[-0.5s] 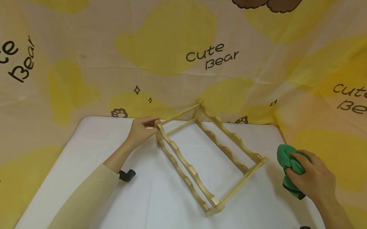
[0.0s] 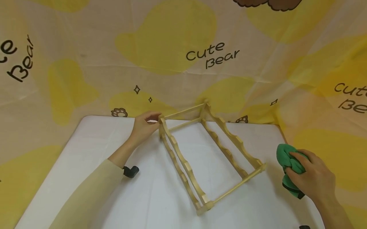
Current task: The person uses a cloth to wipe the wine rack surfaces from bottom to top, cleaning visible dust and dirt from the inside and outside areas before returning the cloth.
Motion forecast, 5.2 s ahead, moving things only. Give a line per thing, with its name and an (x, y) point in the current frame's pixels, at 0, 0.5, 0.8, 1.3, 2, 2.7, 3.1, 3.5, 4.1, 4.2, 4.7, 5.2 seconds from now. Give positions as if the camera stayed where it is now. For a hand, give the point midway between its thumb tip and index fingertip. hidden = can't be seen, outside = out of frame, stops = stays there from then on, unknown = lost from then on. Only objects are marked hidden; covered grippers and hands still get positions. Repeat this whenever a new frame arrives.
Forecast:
wooden wine rack: (208, 155) (205, 153) (204, 154) (204, 154) (205, 153) (205, 149) stops
green cleaning cloth: (291, 167) (288, 167) (288, 167) (288, 169) (288, 171) (285, 172) (282, 172) (280, 175) (269, 185) (264, 190) (239, 203) (232, 202)
left hand: (159, 118) (159, 116) (165, 136) (184, 173) (194, 201) (184, 194) (178, 186) (175, 181) (173, 180) stops
right hand: (290, 162) (287, 162) (286, 162) (287, 164) (286, 166) (284, 167) (281, 167) (278, 172) (266, 187) (261, 192) (237, 207) (228, 204)

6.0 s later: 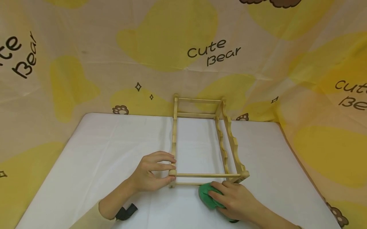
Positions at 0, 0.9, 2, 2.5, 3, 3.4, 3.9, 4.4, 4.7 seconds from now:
green cleaning cloth: (214, 197) (187, 196) (214, 197) (232, 198) (241, 196) (248, 193) (235, 192) (214, 190) (201, 189)
right hand: (211, 200) (184, 199) (212, 200) (227, 199) (238, 199) (246, 196) (234, 194) (211, 192) (199, 191)

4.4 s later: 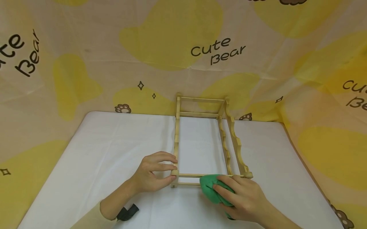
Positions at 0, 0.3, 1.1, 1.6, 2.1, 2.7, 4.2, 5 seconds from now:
green cleaning cloth: (217, 191) (204, 190) (197, 190) (217, 191) (233, 191) (250, 192) (271, 186) (277, 178)
right hand: (214, 193) (201, 192) (195, 194) (214, 193) (229, 193) (247, 195) (269, 188) (274, 175)

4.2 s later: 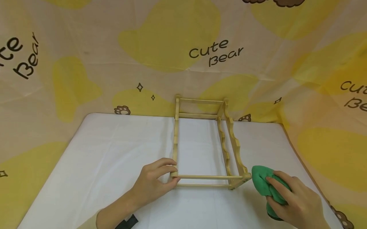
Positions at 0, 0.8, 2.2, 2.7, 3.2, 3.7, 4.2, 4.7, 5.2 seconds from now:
wooden wine rack: (208, 144) (208, 150) (206, 154) (201, 149) (202, 144) stops
green cleaning cloth: (269, 187) (276, 179) (282, 175) stops
left hand: (175, 177) (172, 181) (154, 148) (150, 132) (151, 122) (157, 144) (171, 166) (176, 174) (174, 175)
right hand: (268, 189) (273, 176) (279, 170) stops

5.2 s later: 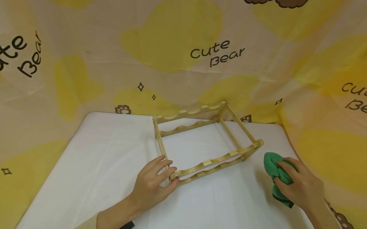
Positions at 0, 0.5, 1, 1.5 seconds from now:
green cleaning cloth: (279, 176) (281, 171) (280, 163) hidden
left hand: (174, 174) (167, 171) (158, 167) unknown
right hand: (277, 169) (278, 164) (278, 157) unknown

